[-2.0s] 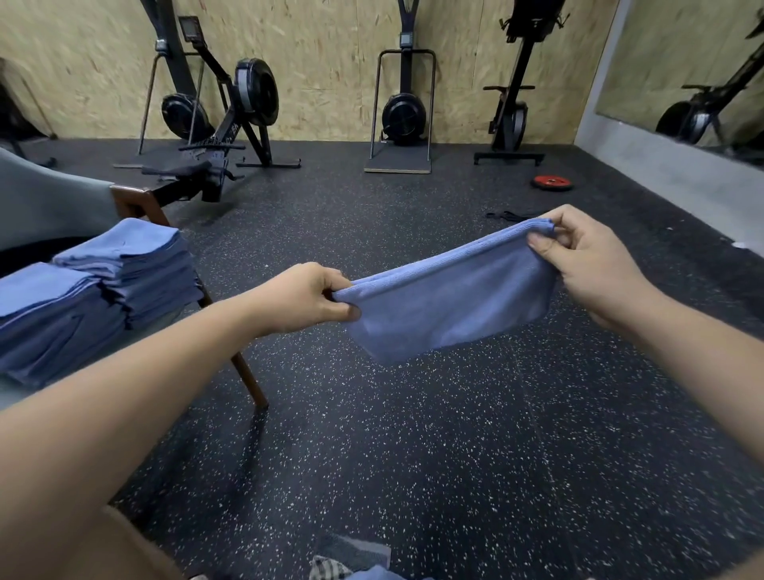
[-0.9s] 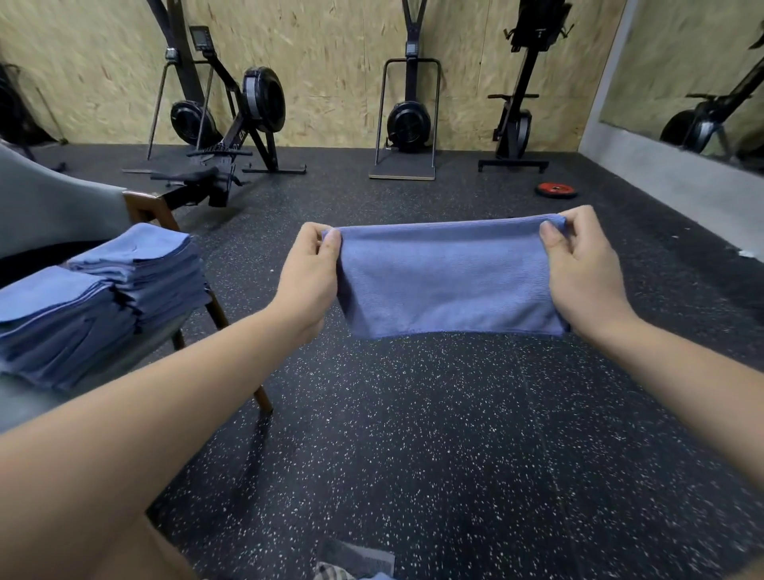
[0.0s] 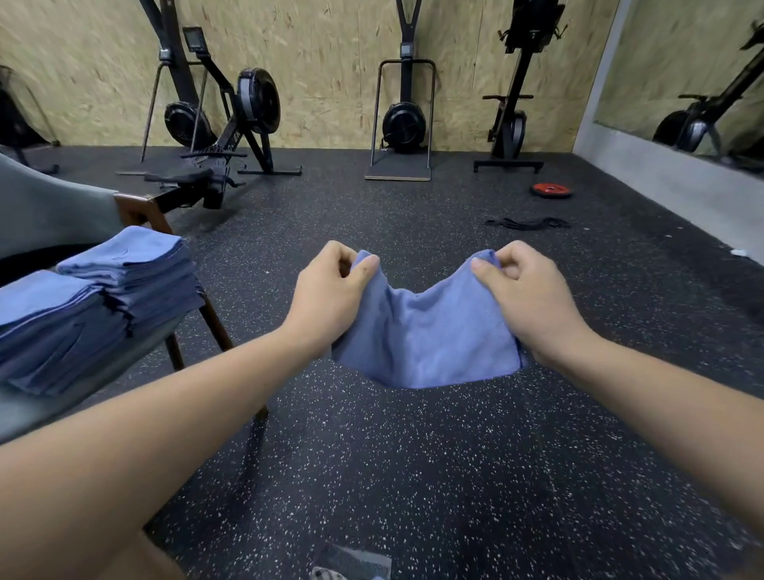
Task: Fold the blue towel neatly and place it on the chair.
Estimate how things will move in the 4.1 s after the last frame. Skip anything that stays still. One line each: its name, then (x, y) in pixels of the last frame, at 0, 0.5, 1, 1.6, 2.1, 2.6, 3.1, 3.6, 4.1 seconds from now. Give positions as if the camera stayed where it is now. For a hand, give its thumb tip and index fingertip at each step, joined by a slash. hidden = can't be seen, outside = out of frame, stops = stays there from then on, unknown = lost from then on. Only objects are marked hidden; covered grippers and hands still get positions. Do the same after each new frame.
blue towel: (430, 335) (420, 332) (407, 331) (441, 300) (462, 305) (479, 290) (467, 301) (423, 337) (262, 304)
left hand: (370, 255)/(359, 272) (428, 276)/(421, 277) (411, 296)/(420, 275) (399, 334)/(403, 308) (450, 347)/(433, 324) (416, 351)/(407, 335) (416, 341)/(417, 322) (414, 326)/(419, 312) (273, 267)/(271, 268)
right hand: (477, 261)/(489, 277) (440, 270)/(439, 292) (430, 305)/(448, 273) (460, 267)/(475, 278) (463, 270)/(483, 286) (487, 249)/(503, 272) (479, 273)/(488, 284) (441, 294)/(440, 308) (312, 321)/(330, 316)

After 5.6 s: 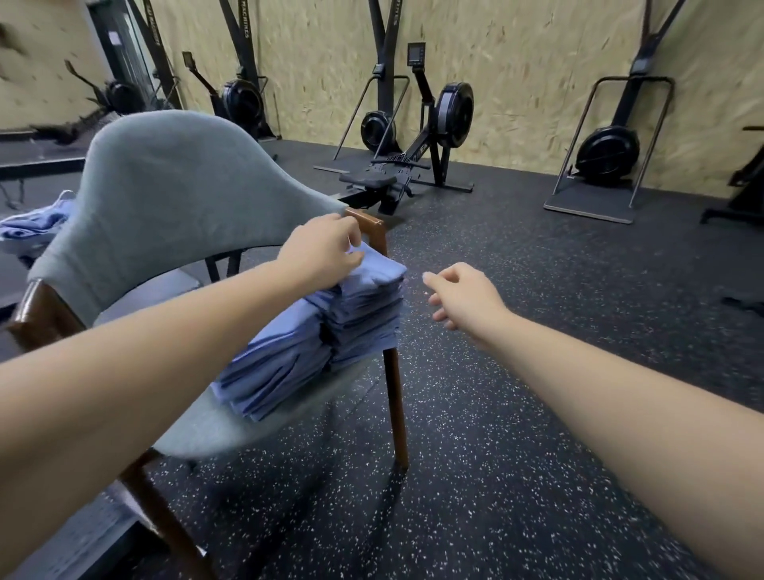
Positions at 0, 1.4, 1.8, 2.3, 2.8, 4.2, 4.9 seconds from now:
blue towel: (368, 268) hidden hidden (369, 290) stops
left hand: (357, 254)/(351, 247) outside outside outside outside (702, 490)/(684, 477) (666, 402)/(645, 410)
right hand: (429, 274)/(435, 285) outside outside outside outside outside outside

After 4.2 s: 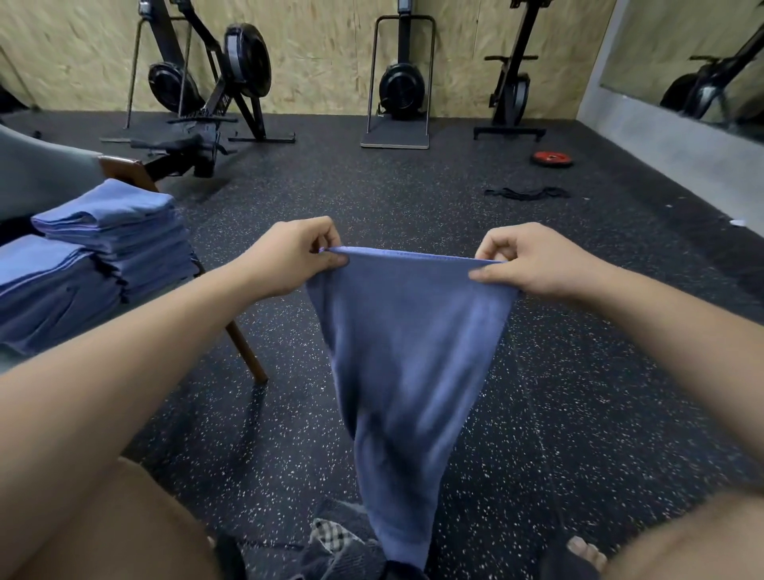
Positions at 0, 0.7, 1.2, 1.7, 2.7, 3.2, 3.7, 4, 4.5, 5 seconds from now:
blue towel: (406, 377) (407, 336) (410, 353) (403, 369) (395, 346) (410, 326) (422, 357) (434, 355) (451, 352) (454, 350)
left hand: (343, 260)/(331, 255) (311, 216)/(307, 227) (388, 238)/(380, 252) (409, 253)/(409, 258) (381, 235)/(396, 236) (369, 218)/(369, 218) (421, 252)/(417, 250) (417, 240)/(408, 246) (437, 266)/(427, 290) (445, 302)/(413, 304)
right hand: (471, 277)/(483, 274) (502, 221)/(518, 236) (444, 244)/(445, 250) (432, 261)/(431, 260) (435, 291)/(467, 304) (473, 214)/(485, 204) (415, 271)/(423, 264) (422, 259)/(443, 264) (441, 239)/(445, 247) (459, 233)/(463, 245)

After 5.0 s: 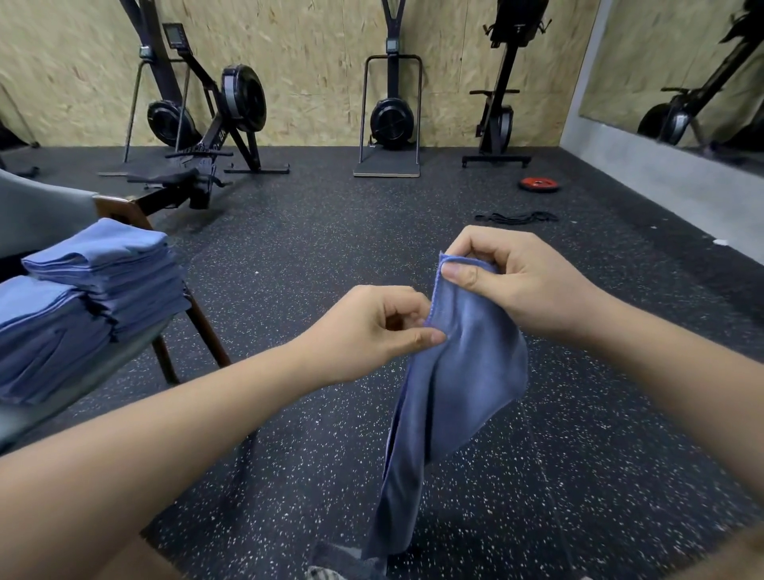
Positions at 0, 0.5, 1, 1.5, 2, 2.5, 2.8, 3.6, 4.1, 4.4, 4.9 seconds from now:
blue towel: (448, 389) (442, 347) (426, 361) (419, 389) (419, 320) (412, 321) (428, 327) (434, 317) (421, 344) (414, 368) (440, 433)
left hand: (437, 339)/(405, 341) (395, 333)/(394, 336) (402, 328)/(394, 334) (405, 346)/(400, 340) (352, 332)/(353, 334) (349, 324)/(335, 319) (353, 358)/(354, 349) (327, 352)/(328, 354) (307, 333)/(306, 340) (355, 332)/(357, 341) (401, 352)/(400, 359)
right hand: (447, 271)/(452, 283) (503, 197)/(503, 208) (447, 270)/(452, 259) (425, 336)/(438, 340) (470, 275)/(480, 283) (476, 275)/(487, 283) (483, 269)/(493, 278) (515, 242)/(521, 255) (503, 295)/(513, 304) (449, 320)/(462, 325) (408, 371)/(411, 360)

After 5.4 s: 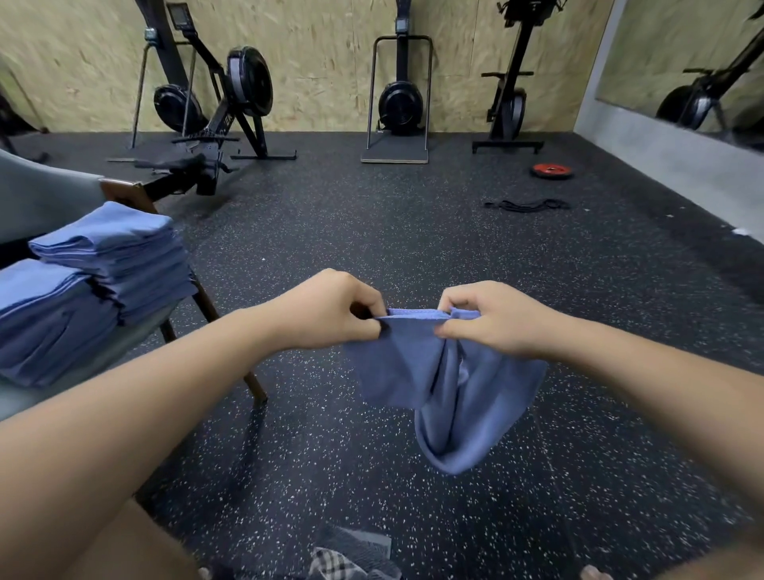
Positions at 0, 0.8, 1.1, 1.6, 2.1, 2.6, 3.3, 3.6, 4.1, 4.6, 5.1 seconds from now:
blue towel: (448, 383) (428, 400) (430, 401) (430, 391) (387, 384) (409, 372) (436, 365) (436, 350) (421, 377) (418, 360) (437, 381)
left hand: (378, 326)/(379, 329) (423, 337)/(389, 326) (401, 326)/(392, 318) (390, 309)/(395, 294) (404, 313)/(409, 289) (401, 320)/(422, 285) (391, 321)/(399, 323) (377, 308)/(395, 307) (436, 315)/(390, 318) (382, 315)/(368, 316) (385, 347)/(363, 340)
right hand: (438, 332)/(451, 331) (410, 328)/(417, 326) (419, 318)/(430, 324) (422, 324)/(427, 320) (418, 322)/(407, 300) (426, 308)/(421, 304) (439, 281)/(446, 285) (459, 264)/(468, 269) (428, 294)/(437, 295) (448, 290)/(432, 287) (461, 297)/(460, 307)

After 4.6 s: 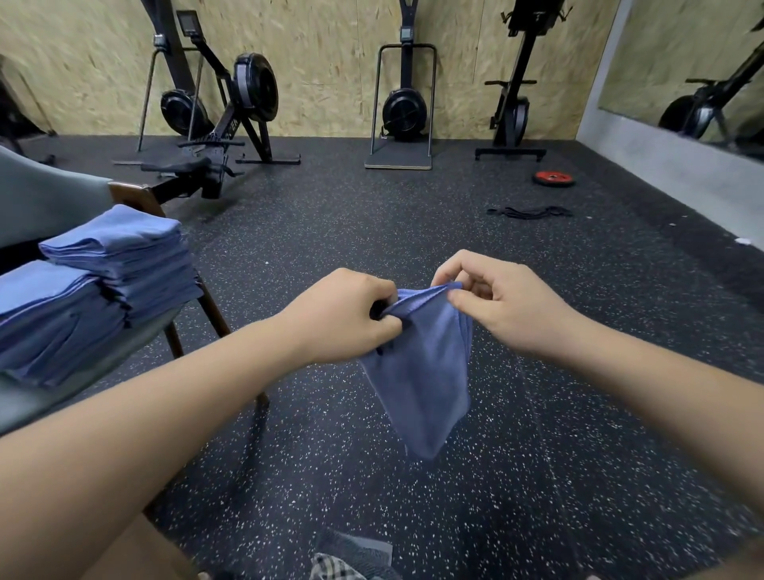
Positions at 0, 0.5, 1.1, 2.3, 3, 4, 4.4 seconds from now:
blue towel: (424, 365) (443, 386) (425, 345) (401, 381) (453, 354) (466, 316) (454, 298)
left hand: (388, 320)/(374, 321) (392, 351)/(369, 345) (389, 307)/(369, 310) (422, 330)/(410, 303) (423, 361)/(414, 344) (355, 379)/(358, 367) (361, 310)/(338, 311)
right hand: (454, 296)/(439, 292) (467, 303)/(466, 313) (487, 295)/(481, 297) (448, 344)/(429, 309) (443, 291)/(447, 295) (530, 213)/(530, 222) (531, 219)/(532, 230)

